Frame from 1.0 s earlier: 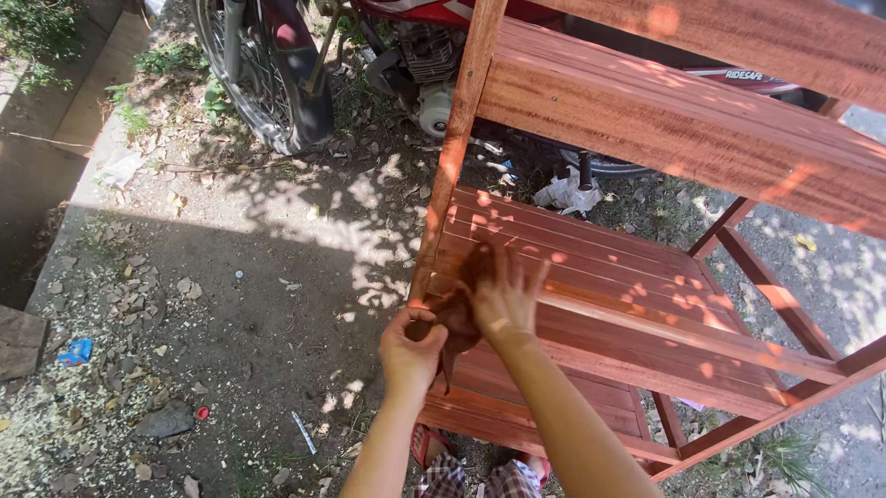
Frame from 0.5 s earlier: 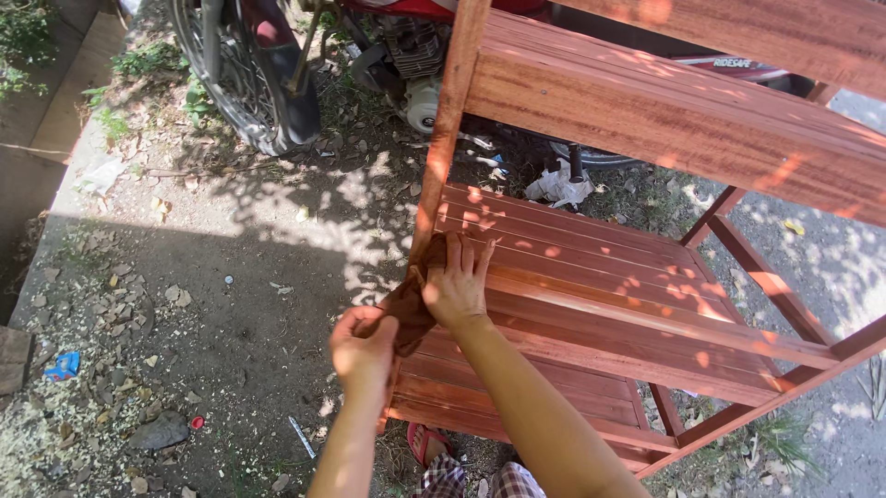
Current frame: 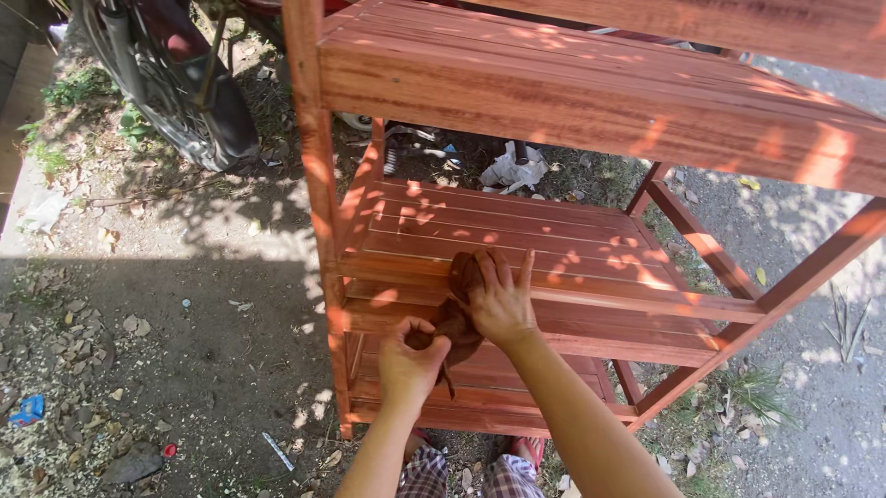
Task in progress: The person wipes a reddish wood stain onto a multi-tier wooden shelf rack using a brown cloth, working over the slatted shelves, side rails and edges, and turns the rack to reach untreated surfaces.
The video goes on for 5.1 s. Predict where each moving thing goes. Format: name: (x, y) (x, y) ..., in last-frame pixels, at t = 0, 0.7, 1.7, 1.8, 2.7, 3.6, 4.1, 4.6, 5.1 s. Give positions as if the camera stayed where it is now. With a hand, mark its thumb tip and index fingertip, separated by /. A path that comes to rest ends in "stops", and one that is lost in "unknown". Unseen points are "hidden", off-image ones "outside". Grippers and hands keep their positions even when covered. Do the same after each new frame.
brown cloth: (455, 318) (682, 349) (503, 334) (545, 333) (374, 308) (346, 380) (401, 316) (511, 438) (476, 462)
left hand: (443, 338)/(435, 334) (668, 378)/(656, 367) (499, 366)/(491, 365) (541, 379)/(534, 377) (360, 329)/(351, 327) (310, 363)/(306, 358) (353, 310)/(339, 291) (521, 403)/(496, 370) (468, 455)/(440, 429)
right hand: (468, 297)/(480, 291) (681, 326)/(708, 299) (506, 308)/(485, 286) (550, 310)/(535, 283) (375, 278)/(393, 273) (383, 364)/(391, 360) (469, 299)/(452, 295) (549, 441)/(525, 418) (794, 408)/outside

